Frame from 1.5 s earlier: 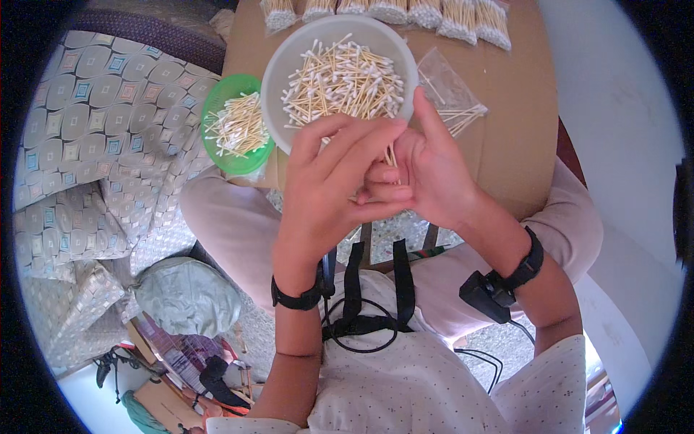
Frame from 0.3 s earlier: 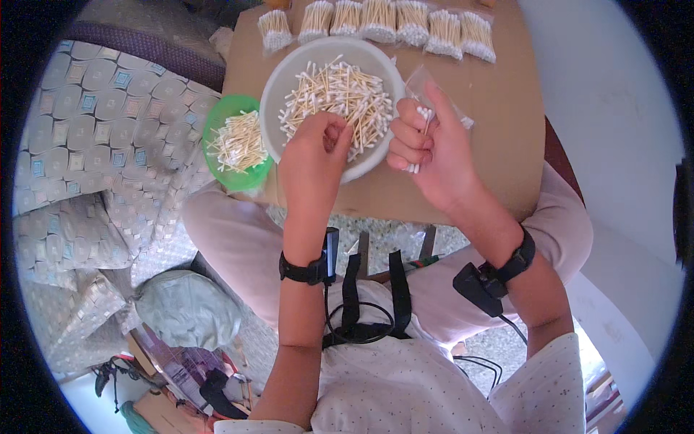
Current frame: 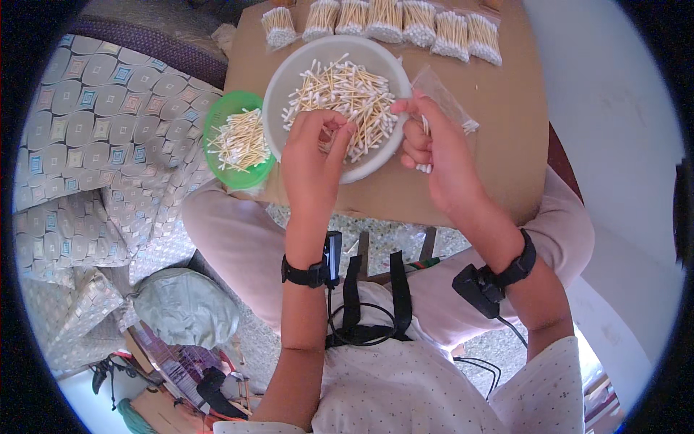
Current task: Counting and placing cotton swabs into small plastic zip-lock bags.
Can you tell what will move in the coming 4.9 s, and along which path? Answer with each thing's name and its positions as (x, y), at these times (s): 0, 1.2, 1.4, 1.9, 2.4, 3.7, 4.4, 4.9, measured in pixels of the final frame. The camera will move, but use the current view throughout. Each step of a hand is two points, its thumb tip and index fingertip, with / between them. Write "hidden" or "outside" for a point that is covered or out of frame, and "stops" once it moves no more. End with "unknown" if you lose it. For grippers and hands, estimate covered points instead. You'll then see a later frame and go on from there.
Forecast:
bunch of cotton swabs: (424, 139) (371, 169) (386, 146) (410, 137) (419, 136) (425, 142) (390, 160) (433, 120)
wooden cotton swab: hidden (323, 159) (318, 152) (395, 148) (415, 148) hidden hidden hidden
wooden cotton swab: hidden hidden hidden hidden hidden hidden (331, 146) (366, 111)
left hand: (348, 128)/(339, 127) (314, 147)/(307, 145) (305, 149)/(298, 145) (388, 168)/(385, 152) (392, 172)/(388, 163) (364, 103)/(357, 97) (306, 146)/(312, 150) (366, 191)/(367, 182)
right hand: (423, 92)/(398, 117) (334, 186)/(340, 182) (338, 163)/(347, 163) (419, 99)/(399, 142) (447, 92)/(418, 125) (426, 100)/(426, 122) (343, 167)/(341, 164) (389, 109)/(381, 109)

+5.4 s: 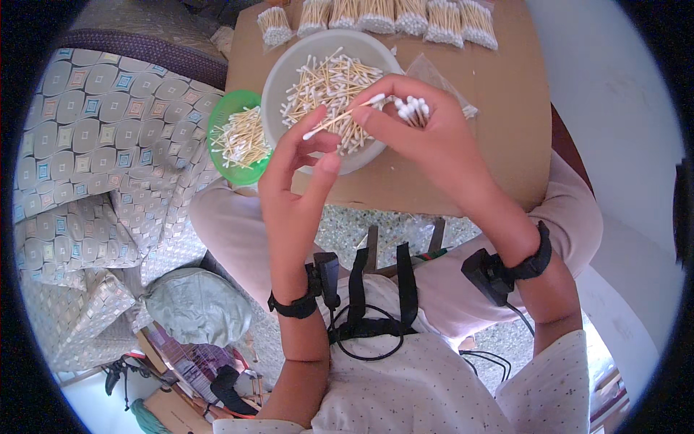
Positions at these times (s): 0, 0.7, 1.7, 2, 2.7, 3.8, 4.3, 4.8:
bunch of cotton swabs: (414, 115) (423, 118) (423, 111) (418, 122) (418, 120) (410, 136) (392, 161) (379, 162)
wooden cotton swab: (344, 115) (340, 132) (336, 128) (333, 136) (406, 131) hidden hidden hidden
left hand: (332, 148)/(335, 134) (330, 152)/(328, 141) (312, 152)/(309, 140) (301, 150)/(298, 143) (391, 163)/(385, 154) (406, 176)/(391, 125) (408, 196)/(384, 95) (401, 210)/(367, 104)
right hand: (365, 113)/(359, 110) (355, 127)/(352, 120) (359, 121)/(357, 120) (353, 144)/(347, 134) (441, 67)/(416, 107) (422, 82)/(410, 102) (378, 106)/(379, 139) (378, 103)/(368, 153)

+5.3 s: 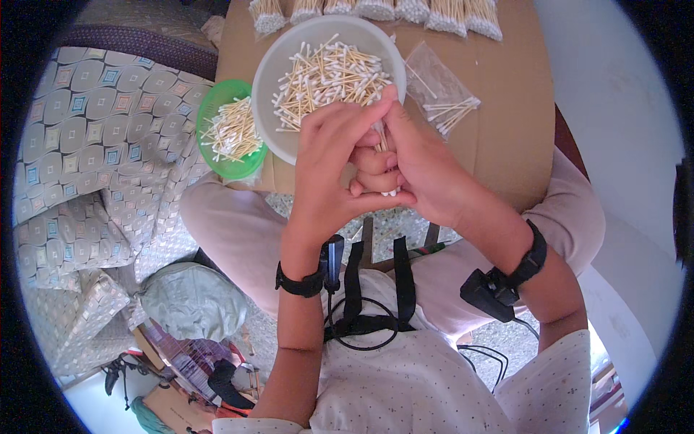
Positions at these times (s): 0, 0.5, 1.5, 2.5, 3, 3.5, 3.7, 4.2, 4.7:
bunch of cotton swabs: (384, 154) (451, 97) (431, 90) (399, 117) (384, 133) (408, 114) (416, 107) (394, 125) (407, 130)
wooden cotton swab: hidden hidden (346, 99) (320, 128) (318, 134) (321, 128) (330, 126) (390, 123) hidden
left hand: (405, 205)/(389, 104) (334, 122)/(334, 99) (338, 131)/(331, 124) (288, 133)/(286, 113) (314, 139)/(310, 134) (310, 133)/(315, 126) (317, 138)/(319, 123) (365, 156)/(378, 128) (397, 177)/(406, 144)
right hand: (385, 94)/(374, 145) (444, 52)/(451, 83) (373, 87)/(366, 81) (348, 134)/(348, 133) (340, 152)/(345, 147) (352, 126)/(357, 120) (352, 126)/(353, 119) (408, 71)/(395, 109) (413, 74)/(405, 107)

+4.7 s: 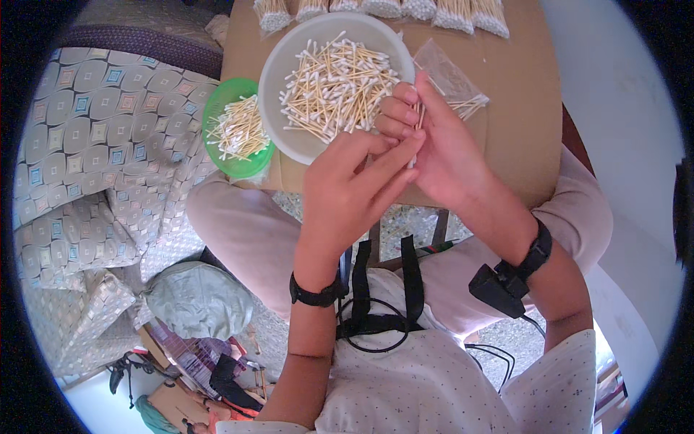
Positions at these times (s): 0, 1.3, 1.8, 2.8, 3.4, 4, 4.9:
bunch of cotton swabs: (416, 128) (397, 166) (398, 170) (458, 100) (432, 109) (417, 99) (435, 92)
wooden cotton swab: hidden hidden hidden hidden hidden (372, 126) (376, 106)
left hand: (407, 176)/(415, 142) (413, 207)/(400, 122) (414, 216)/(366, 129) (356, 97)/(346, 90) (352, 98)/(344, 94) (371, 119)/(364, 120) (380, 136)/(369, 133)
right hand: (422, 72)/(414, 105) (409, 89)/(371, 154) (384, 94)/(381, 158) (459, 49)/(462, 83) (413, 60)/(420, 92) (370, 100)/(358, 101) (384, 79)/(366, 72)

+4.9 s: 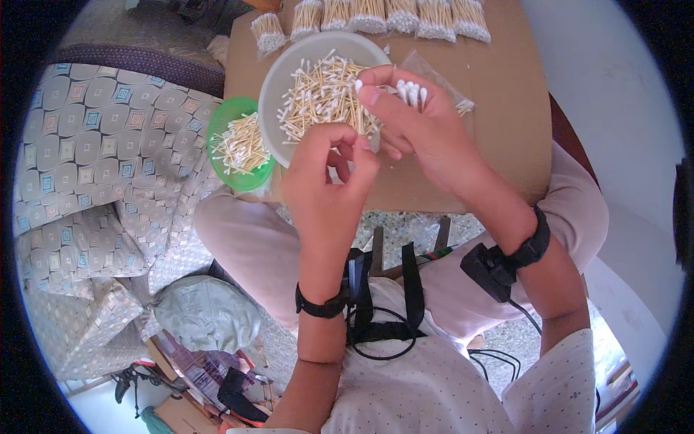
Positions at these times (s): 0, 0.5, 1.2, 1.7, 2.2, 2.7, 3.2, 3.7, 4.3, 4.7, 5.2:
bunch of cotton swabs: (413, 100) (398, 103) (383, 123) (402, 104) (407, 122) (406, 122) (398, 134) (388, 182) (352, 174) (342, 198) (368, 204)
wooden cotton swab: (360, 117) (328, 123) (305, 133) (320, 124) (340, 149) (395, 139) hidden hidden hidden hidden hidden
left hand: (366, 145)/(356, 143) (313, 144)/(302, 137) (282, 132)/(299, 131) (307, 137)/(300, 129) (345, 152)/(335, 141) (389, 167)/(391, 140) (397, 185)/(396, 142) (396, 206)/(394, 112) (383, 219)/(310, 112) (384, 223)/(317, 107) (391, 214)/(318, 112)
right hand: (364, 91)/(350, 86) (355, 103)/(353, 105) (337, 144)/(339, 140) (346, 122)/(343, 122) (366, 93)/(350, 122) (378, 80)/(370, 122) (368, 87)/(364, 130) (359, 128)/(356, 157) (298, 162)/(290, 174) (296, 161)/(289, 171) (410, 187)/(421, 209)

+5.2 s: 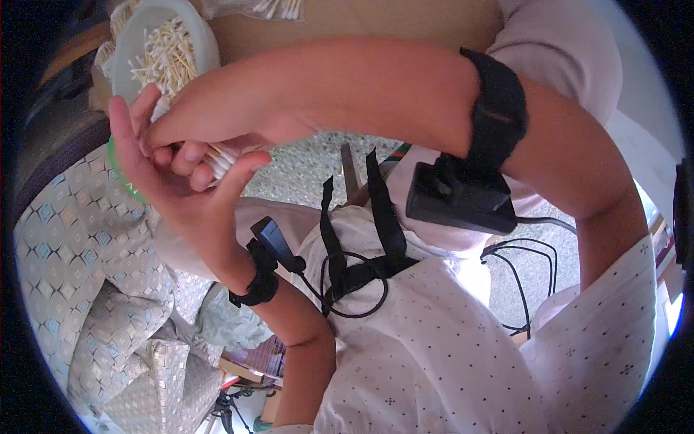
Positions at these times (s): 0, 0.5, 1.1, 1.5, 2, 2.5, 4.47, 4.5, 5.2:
bunch of cotton swabs: (211, 157) outside outside (192, 37) (185, 25) (194, 98) (193, 19) (191, 20) (174, 51)
wooden cotton swab: hidden hidden hidden (177, 103) (163, 105) (155, 163) (152, 103) (151, 103) (150, 128)
left hand: (272, 144)/(122, 105) (199, 103)/(198, 93) (183, 102)/(178, 101) (178, 126)/(174, 124) (165, 140)/(168, 137) (129, 176)/(133, 166) (165, 132)/(148, 128) (164, 133)/(146, 129) (161, 147)/(142, 144)

